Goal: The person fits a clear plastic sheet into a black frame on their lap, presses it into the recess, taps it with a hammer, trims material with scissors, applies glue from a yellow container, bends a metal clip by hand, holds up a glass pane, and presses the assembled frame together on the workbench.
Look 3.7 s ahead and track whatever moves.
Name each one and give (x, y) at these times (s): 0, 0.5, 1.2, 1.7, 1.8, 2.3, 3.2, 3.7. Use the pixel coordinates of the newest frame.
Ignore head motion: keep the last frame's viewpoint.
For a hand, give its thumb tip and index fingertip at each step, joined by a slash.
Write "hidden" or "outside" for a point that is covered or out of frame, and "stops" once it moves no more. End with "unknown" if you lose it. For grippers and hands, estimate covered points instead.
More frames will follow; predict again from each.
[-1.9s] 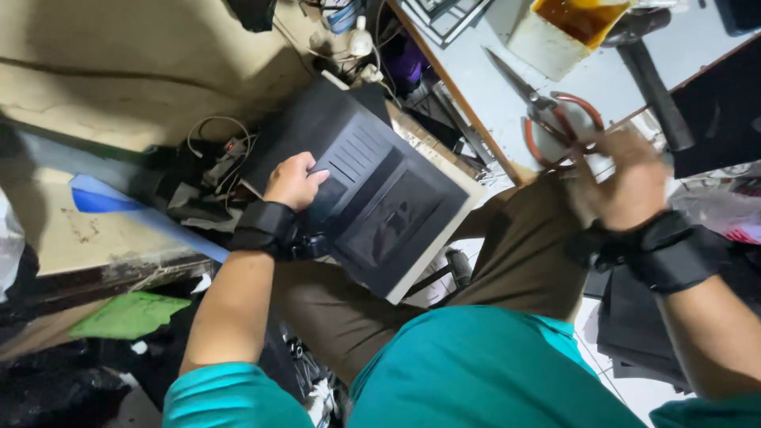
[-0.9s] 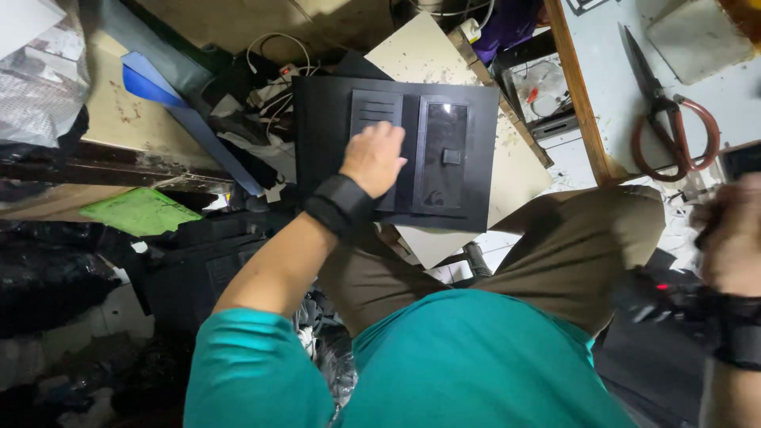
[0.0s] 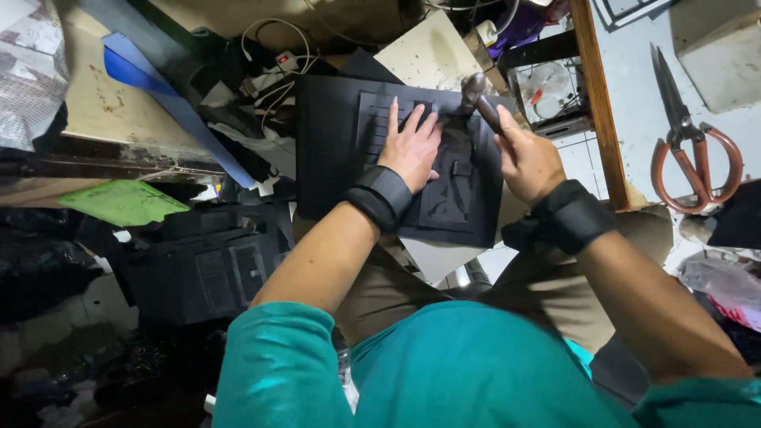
dark-handled hammer: (486, 109) (456, 102) (506, 139) (500, 189) (498, 197) (492, 235) (446, 227) (438, 227)
left hand: (434, 176)/(439, 123) (430, 177)/(436, 123) (433, 178)/(438, 122) (426, 203)/(440, 118) (425, 205)/(441, 118) (422, 208)/(441, 118) (420, 203)/(441, 117) (418, 204)/(440, 118)
right hand: (497, 140)/(495, 107) (471, 135)/(466, 102) (515, 166)/(514, 132) (518, 214)/(511, 182) (520, 226)/(511, 194) (519, 257)/(507, 224) (480, 246)/(463, 221) (471, 240)/(453, 215)

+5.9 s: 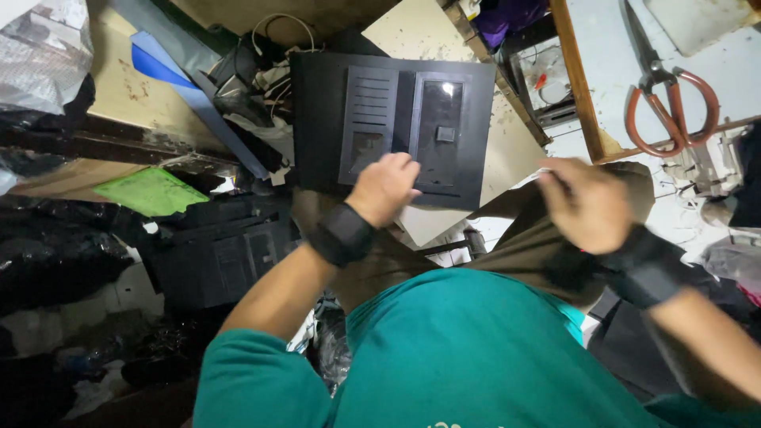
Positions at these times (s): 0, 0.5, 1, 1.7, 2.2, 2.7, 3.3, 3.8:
black organizer panel with clear window: (392, 128) (401, 124) (400, 126) (247, 193) (201, 286) (47, 326) (131, 288) hidden
left hand: (414, 194)/(412, 172) (465, 193)/(458, 173) (492, 159)/(477, 159) (103, 246)/(98, 250) outside outside (224, 264)/(217, 265) (215, 266)/(203, 245)
right hand: (543, 172)/(542, 162) (506, 145)/(503, 138) (498, 134)/(490, 133) (463, 172)/(458, 166) (472, 175)/(475, 164) (475, 167)/(478, 157) (449, 163)/(449, 153) (405, 205)/(405, 195)

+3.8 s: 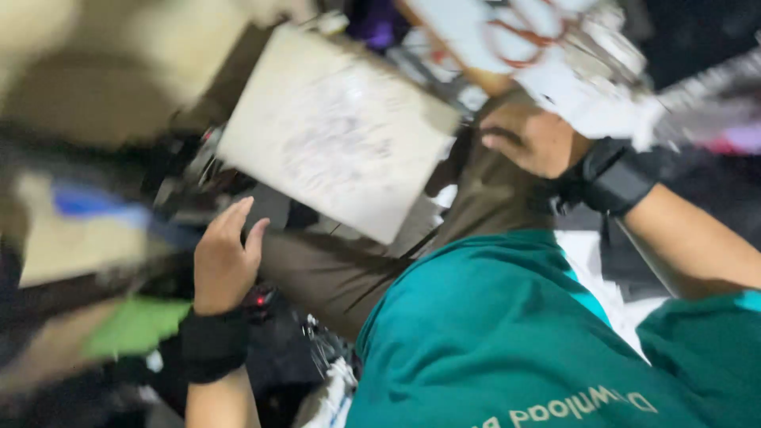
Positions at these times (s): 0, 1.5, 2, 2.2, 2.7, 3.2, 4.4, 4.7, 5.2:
black organizer panel with fabric flaps: hidden (550, 182) (582, 217) (611, 215) (732, 157) hidden (370, 56) (367, 14) outside
right hand: (483, 137)/(482, 125) (500, 171)/(505, 154) (538, 178)/(539, 168) (544, 198)/(544, 193) (735, 196)/(706, 158) unknown

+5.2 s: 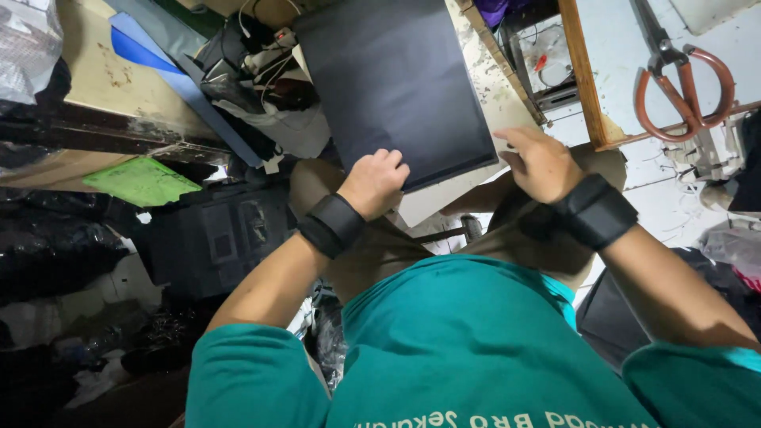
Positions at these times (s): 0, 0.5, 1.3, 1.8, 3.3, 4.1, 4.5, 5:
large red-handled scissors: (666, 57) (664, 67) (555, 175) (512, 155) (507, 156) (494, 157) (431, 163) (420, 164)
black organizer panel with fabric flaps: (395, 89) (397, 97) (399, 101) (397, 103) (395, 96) (399, 97) (410, 93) (414, 90)
left hand: (397, 191)/(400, 175) (387, 147)/(388, 147) (429, 104)/(430, 102) (451, 103)/(453, 102) (453, 103)/(447, 109) (362, 124)/(360, 119) (356, 148)/(354, 143) (361, 145)/(358, 143)
right hand: (502, 156)/(495, 136) (656, 103)/(671, 74) (550, 186)/(565, 145) (504, 179)/(512, 144) (499, 172)/(509, 140) (496, 183)/(497, 144) (436, 191)/(423, 155) (428, 190)/(415, 155)

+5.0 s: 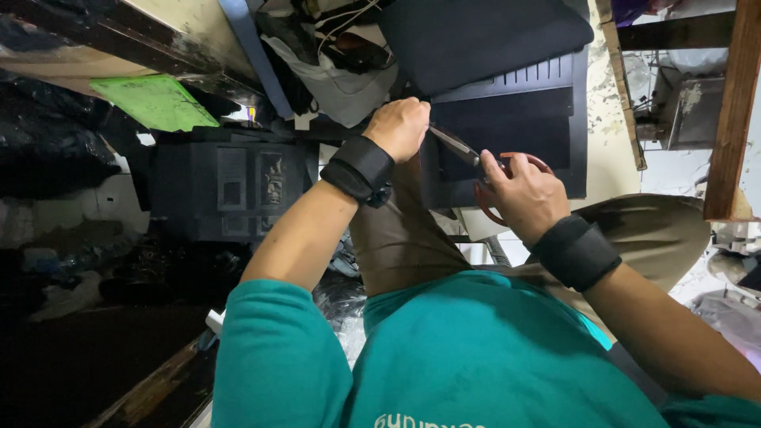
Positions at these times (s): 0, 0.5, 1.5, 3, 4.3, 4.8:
large red-handled scissors: (482, 163) (498, 163) outside outside stops
left hand: (423, 125)/(420, 123) (416, 119)/(410, 118) (422, 147)/(412, 126) (439, 95)/(435, 57) (442, 53)/(441, 32) (452, 39)/(430, 3)
right hand: (486, 193)/(486, 154) (503, 187)/(502, 147) outside outside unknown

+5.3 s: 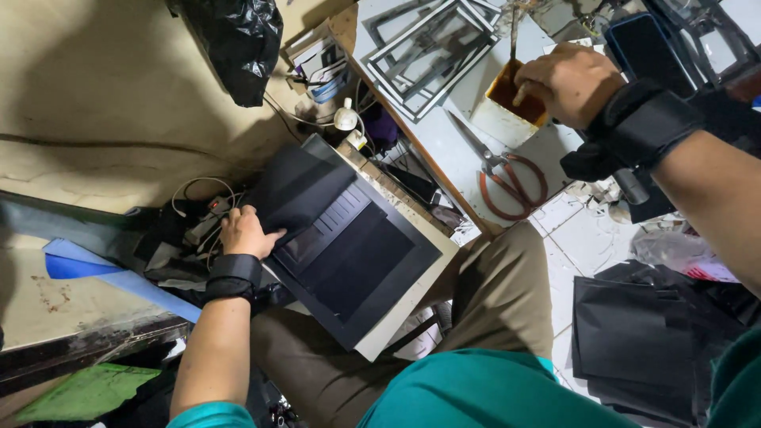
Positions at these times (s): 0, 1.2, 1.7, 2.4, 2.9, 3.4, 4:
black organizer panel with fabric flaps: (333, 232) (341, 223) (330, 230) (322, 245) (332, 246) (336, 256) (339, 260)
small glue brush: (523, 93) hidden hidden (445, 251) (423, 255) (411, 266) (369, 301)
left hand: (284, 232)/(252, 213) (286, 228)/(247, 184) (366, 290)/(367, 283) (351, 289)/(373, 278) (337, 294)/(353, 281) (331, 293)/(346, 276) (326, 288)/(332, 265)

